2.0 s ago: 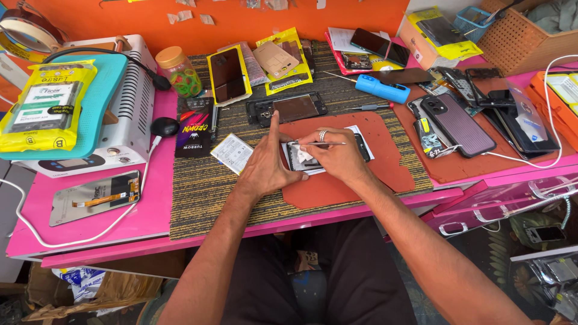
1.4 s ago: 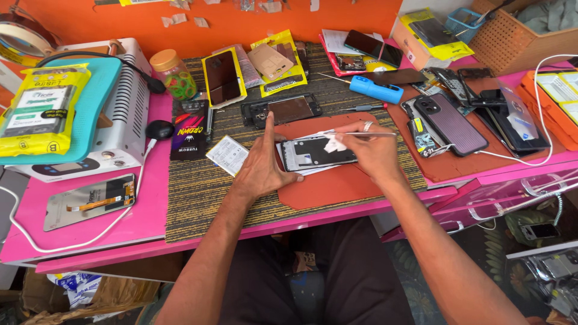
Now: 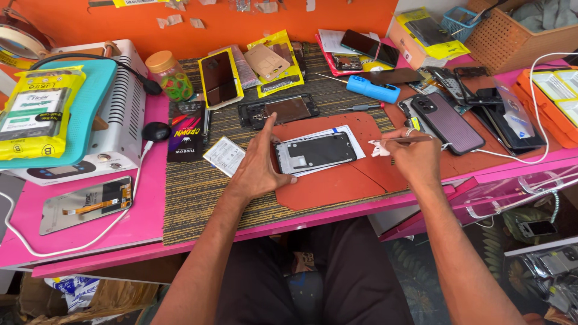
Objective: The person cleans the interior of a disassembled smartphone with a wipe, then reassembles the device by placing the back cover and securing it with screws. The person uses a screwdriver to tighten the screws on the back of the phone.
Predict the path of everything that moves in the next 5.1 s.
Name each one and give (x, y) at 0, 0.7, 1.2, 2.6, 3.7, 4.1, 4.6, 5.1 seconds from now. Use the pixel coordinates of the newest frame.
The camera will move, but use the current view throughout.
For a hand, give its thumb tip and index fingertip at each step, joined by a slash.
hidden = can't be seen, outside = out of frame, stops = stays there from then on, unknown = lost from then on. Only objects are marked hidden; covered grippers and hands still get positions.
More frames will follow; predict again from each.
metal tweezers: (402, 140) (365, 154) (353, 161) (407, 120) (378, 149) stops
white wipe: (379, 148) (352, 155) (345, 150) (377, 122) (364, 121) (368, 123) (373, 126) (373, 126)
left hand: (295, 185)/(270, 113) (297, 185)/(273, 115) (298, 185)/(274, 115) (295, 184)/(276, 116) (295, 185)/(275, 115) (297, 185)/(275, 114) (233, 126)/(217, 104) (231, 139)/(227, 129)
right hand: (386, 141)/(384, 136) (357, 153)/(356, 147) (349, 158)/(345, 151) (387, 117)/(389, 113) (392, 139)/(370, 122) (367, 137)/(354, 115) (335, 166)/(335, 148) (395, 128)/(405, 110)

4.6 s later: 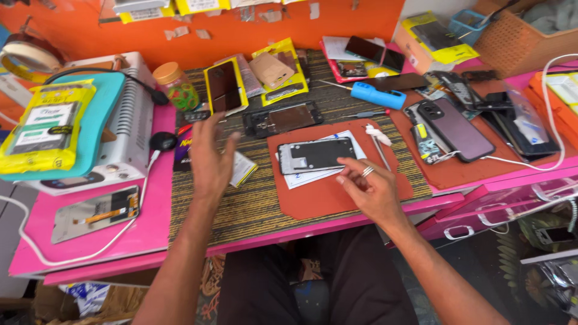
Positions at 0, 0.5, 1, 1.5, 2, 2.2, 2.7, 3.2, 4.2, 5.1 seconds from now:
replacement phone screen with orange flex cable: (224, 87) (224, 87) (224, 87) (224, 87) (224, 87) (224, 87) (224, 87) (226, 77) (272, 102) (439, 122)
left hand: (238, 136)/(223, 115) (236, 148)/(232, 139) (238, 148)/(233, 138) (234, 148)/(228, 141) (234, 146)/(229, 141) (235, 147)/(231, 141) (239, 144)/(231, 138) (243, 97)/(206, 79) (232, 137)/(284, 112) (306, 193)/(277, 127)
right hand: (339, 177)/(339, 158) (400, 139)/(410, 122) (397, 136)/(405, 115) (386, 132)/(391, 119) (395, 138)/(392, 128) (397, 137)/(395, 128) (398, 139)/(397, 129) (395, 140)/(396, 132) (358, 148)/(353, 126) (440, 123)/(440, 104)

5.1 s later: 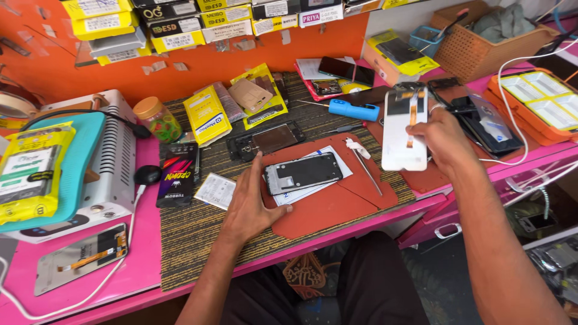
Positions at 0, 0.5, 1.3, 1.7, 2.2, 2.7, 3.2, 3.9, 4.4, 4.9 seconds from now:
metal tweezers: (366, 169) (366, 169) (366, 169) (366, 169) (358, 162) (344, 149) (339, 157) (351, 217) (365, 180) (350, 172)
white wipe: (358, 147) (358, 147) (358, 147) (358, 147) (357, 148) (312, 142) (280, 144) (297, 149) (314, 151) (316, 147)
replacement phone screen with orange flex cable: (406, 128) (356, 143) (192, 172) (198, 174) stops
left hand: (290, 211)/(255, 151) (291, 209)/(260, 150) (288, 204)/(260, 156) (284, 203)/(262, 157) (290, 209)/(255, 152) (294, 171)/(276, 136) (267, 134)/(273, 136) (288, 134)/(290, 137) (308, 135)/(308, 140) (311, 133)/(308, 138)
right hand: (407, 129)/(405, 111) (357, 137)/(352, 119) (195, 174)/(204, 162) (209, 165)/(213, 152) (366, 173)/(371, 165) (371, 154)/(363, 148) (370, 164)/(358, 155) (373, 217)/(357, 209) (377, 194)/(379, 180) (363, 186)/(359, 176)

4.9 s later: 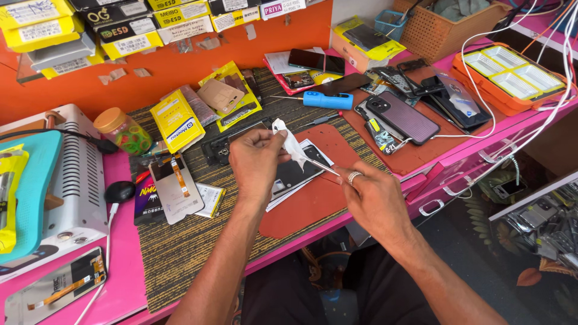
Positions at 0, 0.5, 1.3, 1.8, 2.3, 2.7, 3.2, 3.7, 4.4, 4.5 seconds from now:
disassembled phone frame: (296, 170) (296, 170) (296, 170) (296, 170) (296, 170) (296, 170) (282, 175) stops
metal tweezers: (325, 168) (306, 177) (271, 190) (266, 193) (274, 198) (283, 180) (279, 179) (270, 184) (275, 182) (270, 184)
white wipe: (291, 144) (269, 152) (233, 167) (225, 177) (239, 182) (273, 165) (285, 186) (274, 188) (281, 187) (277, 189)
left hand: (283, 130)/(281, 135) (264, 138)/(262, 143) (230, 154)/(233, 161) (219, 160)/(217, 166) (247, 175)/(250, 170) (287, 194)/(274, 177) (265, 210)/(221, 158) (268, 213)/(221, 161) (268, 214)/(256, 189) (269, 214)/(256, 190)
right hand: (341, 180)/(336, 169) (323, 186)/(321, 170) (290, 195)/(287, 180) (289, 199)/(285, 191) (298, 202)/(289, 197) (288, 173)/(281, 168) (302, 186)/(290, 174) (292, 190)/(275, 176) (300, 189)/(287, 178) (290, 189)/(285, 183)

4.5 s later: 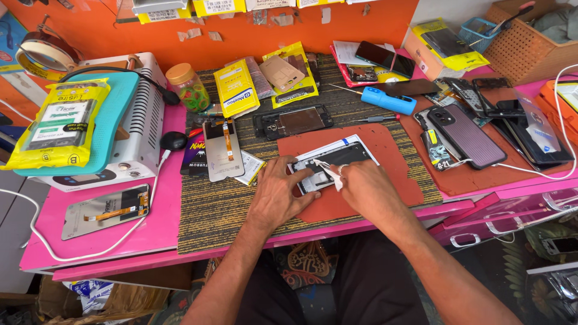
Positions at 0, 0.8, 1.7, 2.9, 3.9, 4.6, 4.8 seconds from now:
disassembled phone frame: (332, 167) (331, 167) (332, 169) (338, 166) (335, 162) (356, 178) (357, 178)
metal tweezers: (331, 170) (351, 158) (398, 155) (393, 133) (383, 120) (393, 123) (396, 122)
white wipe: (334, 176) (353, 166) (396, 161) (382, 154) (376, 139) (386, 142) (389, 142)
left hand: (317, 199)/(309, 173) (316, 198)/(309, 174) (315, 201)/(290, 141) (312, 174)/(270, 129) (317, 201)/(294, 123) (315, 185)/(269, 121) (314, 178)/(273, 120)
right hand: (343, 180)/(339, 173) (367, 170)/(359, 162) (416, 168)/(407, 154) (407, 156)/(404, 140) (389, 139)/(388, 122) (399, 143)/(398, 126) (402, 143)/(400, 125)

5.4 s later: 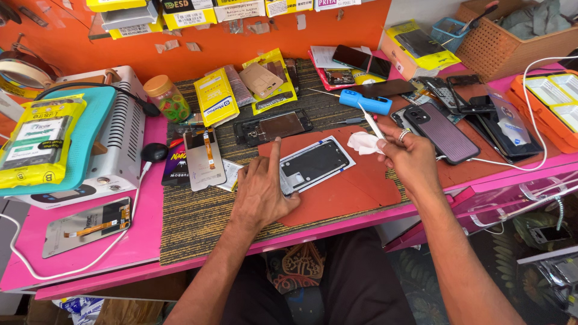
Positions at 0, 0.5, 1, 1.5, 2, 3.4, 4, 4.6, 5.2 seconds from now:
disassembled phone frame: (312, 165) (309, 163) (309, 163) (309, 163) (309, 163) (309, 163) (302, 166) stops
metal tweezers: (372, 122) (346, 144) (351, 193) (341, 199) (351, 206) (344, 175) (334, 152) (331, 150) (372, 141)
white wipe: (364, 143) (343, 170) (304, 182) (306, 187) (303, 188) (346, 179) (335, 152) (332, 150) (374, 146)
left hand: (292, 197)/(272, 139) (325, 177)/(307, 150) (300, 183)/(306, 175) (302, 183)/(305, 178) (304, 183)/(304, 166) (339, 230)/(339, 189) (289, 198)/(250, 146) stops
right hand: (379, 144)/(377, 127) (364, 169)/(356, 151) (366, 209)/(358, 188) (370, 210)/(352, 197) (373, 214)/(357, 203) (356, 190)/(355, 173) (349, 159)/(341, 151) (349, 160)/(339, 151) (386, 148)/(381, 138)

